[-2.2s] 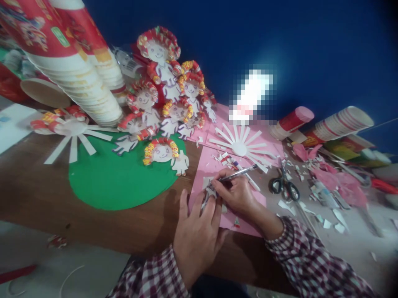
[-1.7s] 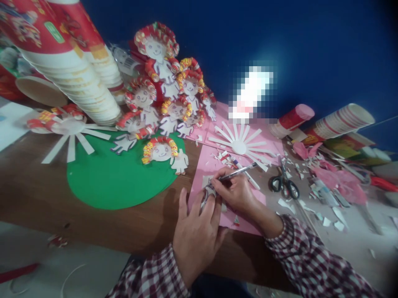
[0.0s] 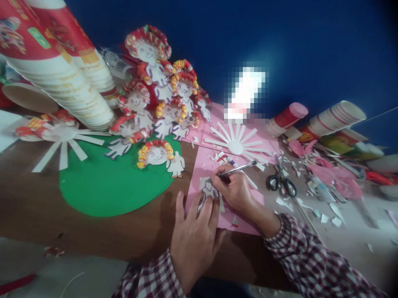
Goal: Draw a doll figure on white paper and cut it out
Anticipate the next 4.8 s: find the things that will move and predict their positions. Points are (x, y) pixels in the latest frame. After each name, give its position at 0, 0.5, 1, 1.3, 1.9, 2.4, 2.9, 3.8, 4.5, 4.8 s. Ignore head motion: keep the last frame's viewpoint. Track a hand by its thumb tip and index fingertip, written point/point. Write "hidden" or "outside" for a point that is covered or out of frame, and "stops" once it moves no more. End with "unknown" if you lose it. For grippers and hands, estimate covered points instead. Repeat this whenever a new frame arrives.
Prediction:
right hand: (214, 176)/(213, 179) (214, 174)/(213, 178) (215, 175)/(216, 179) (212, 181)/(213, 185) (212, 180)/(213, 184) (211, 180)/(212, 184) (210, 182)/(212, 185) (209, 183)/(210, 184) stops

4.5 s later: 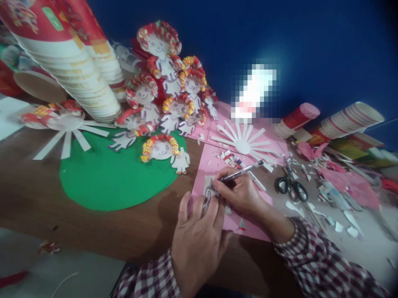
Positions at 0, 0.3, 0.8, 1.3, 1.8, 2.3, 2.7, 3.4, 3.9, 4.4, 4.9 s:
black ink pen: (239, 173) (239, 174) (238, 175) (237, 177) (249, 168) (243, 201) (241, 197) (236, 194) (234, 195) (236, 198) (237, 200)
left hand: (232, 229)/(225, 200) (232, 227)/(224, 200) (231, 228)/(225, 201) (232, 228)/(224, 200) (231, 227)/(227, 201) (232, 229)/(229, 205) (230, 228)/(229, 207) (230, 229)/(229, 209) (225, 221)/(224, 200) (214, 180)/(216, 179) (215, 189)/(221, 184)
right hand: (215, 181)/(216, 185) (214, 183)/(215, 185) (214, 185)/(214, 187) (213, 188)/(214, 189) (236, 163)/(229, 161) (233, 193)/(225, 190) (229, 197)/(219, 189) (226, 197)/(218, 190) (227, 197)/(218, 190) (228, 198)/(217, 188) (228, 196)/(217, 187)

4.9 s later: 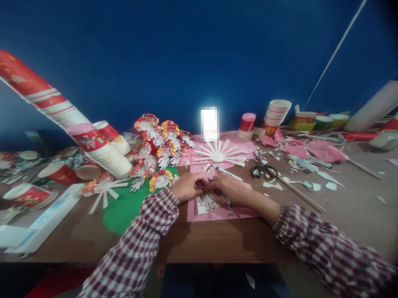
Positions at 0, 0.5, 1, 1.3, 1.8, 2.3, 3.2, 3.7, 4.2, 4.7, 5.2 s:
black ink pen: (223, 195) (223, 195) (222, 193) (223, 193) (222, 193) (222, 193) (222, 192) (229, 187) (219, 195) stops
left hand: (203, 193)/(207, 188) (203, 192)/(208, 188) (200, 195)/(205, 195) (200, 195)/(205, 195) (198, 191)/(204, 189) (202, 194)/(205, 190) (204, 195)/(208, 197) stops
right hand: (215, 195)/(206, 192) (214, 195)/(206, 192) (215, 194)/(207, 193) (215, 194)/(207, 194) (214, 194)/(206, 193) (214, 194)/(206, 192) (215, 194)/(207, 194) (215, 184)/(206, 180) (203, 196)/(202, 198) stops

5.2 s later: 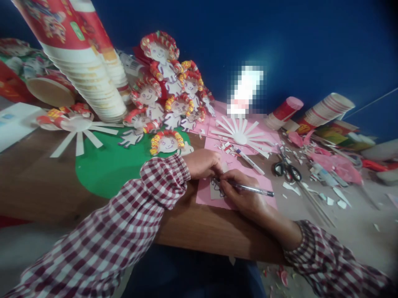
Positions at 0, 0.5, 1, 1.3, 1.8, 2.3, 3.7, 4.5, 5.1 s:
left hand: (212, 172)/(221, 181) (211, 172)/(221, 180) (212, 174)/(222, 180) (212, 173)/(222, 180) (216, 174)/(222, 181) (218, 176)/(223, 181) (220, 176)/(222, 180) (217, 172)/(222, 180) (215, 172)/(221, 180)

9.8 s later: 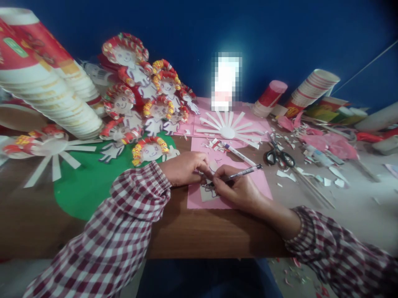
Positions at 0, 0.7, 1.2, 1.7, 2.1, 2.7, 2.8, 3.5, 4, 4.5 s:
left hand: (201, 178)/(211, 181) (202, 178)/(210, 181) (203, 175)/(211, 180) (203, 175)/(211, 180) (203, 175)/(211, 179) (205, 174)/(219, 170) stops

